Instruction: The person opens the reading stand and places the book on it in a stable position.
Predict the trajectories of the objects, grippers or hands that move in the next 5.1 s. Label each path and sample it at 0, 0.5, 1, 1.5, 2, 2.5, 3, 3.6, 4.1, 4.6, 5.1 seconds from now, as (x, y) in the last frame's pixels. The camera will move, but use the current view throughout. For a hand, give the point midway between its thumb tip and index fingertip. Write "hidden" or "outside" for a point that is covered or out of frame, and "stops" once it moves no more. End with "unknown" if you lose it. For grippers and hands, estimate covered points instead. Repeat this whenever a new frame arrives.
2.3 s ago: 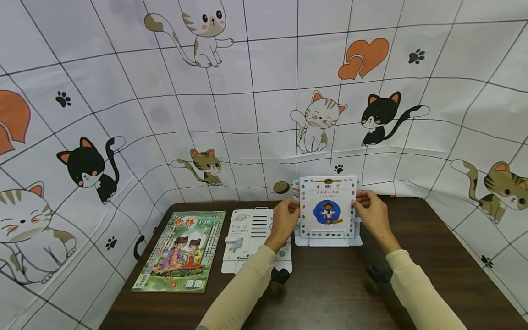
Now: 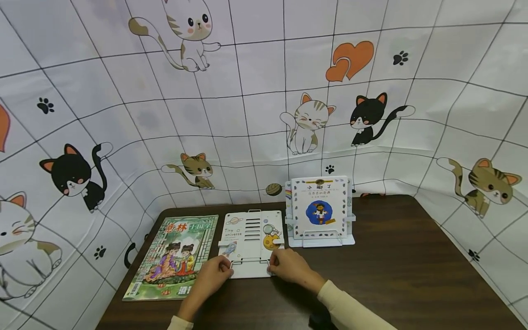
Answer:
white folding reading stand with space cartoons: (252, 240) (252, 240) (252, 240) (252, 240) (252, 241) (251, 241) (251, 241) (251, 241) (250, 236) (249, 234) (245, 230)
left hand: (229, 268) (228, 270) (228, 270) (228, 271) (227, 268) (215, 240) (217, 232) (219, 231) (217, 226) (216, 225) (212, 223)
right hand: (267, 267) (267, 269) (267, 269) (267, 269) (269, 265) (284, 238) (279, 237) (277, 237) (278, 229) (277, 227) (275, 223)

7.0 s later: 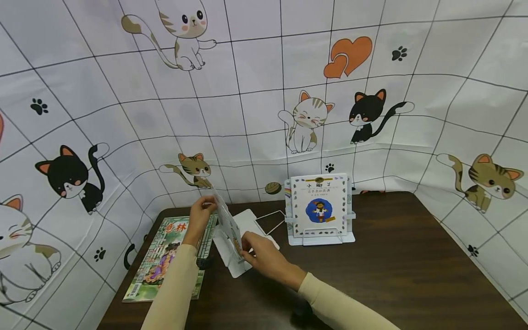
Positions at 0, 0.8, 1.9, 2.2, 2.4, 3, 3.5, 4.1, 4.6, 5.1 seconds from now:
white folding reading stand with space cartoons: (229, 232) (224, 230) (226, 226) (223, 227) (222, 226) (222, 221) (230, 218) (246, 219) (250, 220) (250, 220)
left hand: (214, 201) (219, 195) (222, 219) (216, 216) (214, 214) (209, 212) (208, 210) (212, 201) (216, 198) (216, 199)
right hand: (239, 250) (222, 252) (224, 244) (249, 236) (266, 234) (267, 235) (262, 246) (245, 264) (236, 262) (251, 241)

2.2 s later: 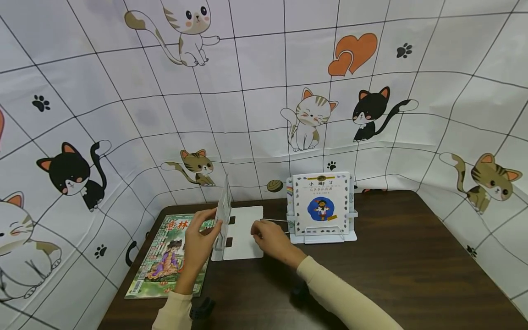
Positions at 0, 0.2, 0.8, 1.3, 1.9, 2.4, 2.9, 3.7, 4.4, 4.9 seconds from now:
white folding reading stand with space cartoons: (224, 225) (224, 224) (224, 219) (232, 216) (247, 217) (252, 218) (252, 218) (252, 222) (252, 226) (252, 226)
left hand: (218, 214) (216, 212) (210, 210) (209, 208) (213, 199) (217, 196) (217, 197) (217, 204) (216, 213) (217, 214)
right hand: (250, 235) (267, 232) (268, 233) (264, 244) (246, 262) (238, 260) (253, 239) (258, 239) (258, 238) (271, 227)

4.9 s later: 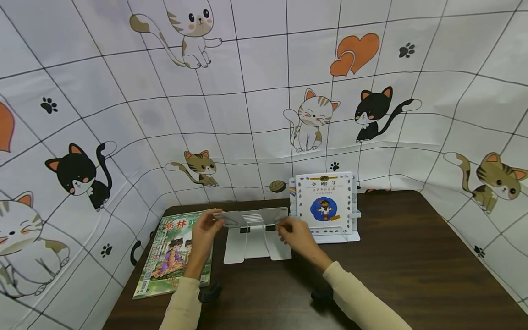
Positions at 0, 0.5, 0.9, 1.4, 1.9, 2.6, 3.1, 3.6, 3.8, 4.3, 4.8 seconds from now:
left hand: (220, 214) (217, 216) (217, 216) (214, 221) (215, 231) (251, 241) (264, 238) (248, 210) (245, 200) (242, 192) (246, 191)
right hand: (274, 228) (286, 209) (281, 208) (278, 201) (271, 191) (257, 182) (253, 182) (266, 194) (272, 207) (270, 239) (261, 243)

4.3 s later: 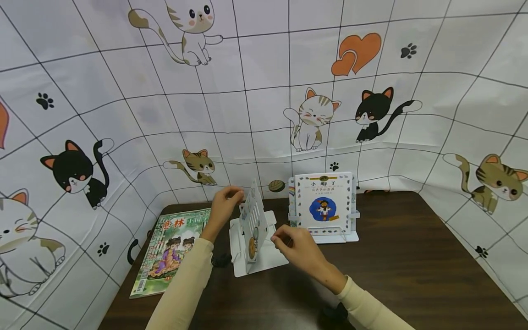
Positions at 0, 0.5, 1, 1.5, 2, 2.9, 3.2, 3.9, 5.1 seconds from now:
white folding reading stand with space cartoons: (253, 230) (254, 229) (253, 229) (249, 224) (252, 213) (253, 211) (253, 211) (252, 212) (250, 215)
left hand: (241, 191) (245, 190) (244, 192) (230, 195) (222, 198) (222, 202) (222, 202) (221, 202) (174, 236)
right hand: (269, 239) (260, 243) (262, 240) (268, 226) (279, 201) (280, 191) (279, 192) (279, 193) (229, 238)

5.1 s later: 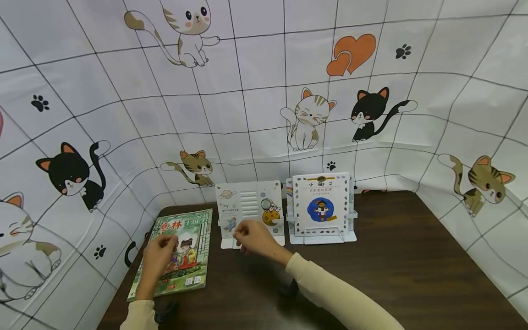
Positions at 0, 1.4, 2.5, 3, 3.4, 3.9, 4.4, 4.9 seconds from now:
green illustrated magazine: (177, 254) (179, 253) (177, 250) (176, 248) (176, 244) (178, 231) (195, 215) (218, 199)
left hand: (175, 237) (147, 258) (146, 253) (143, 253) (143, 251) (145, 239) (162, 223) (185, 209)
right hand: (231, 236) (210, 253) (213, 246) (209, 248) (210, 244) (215, 228) (232, 213) (255, 201)

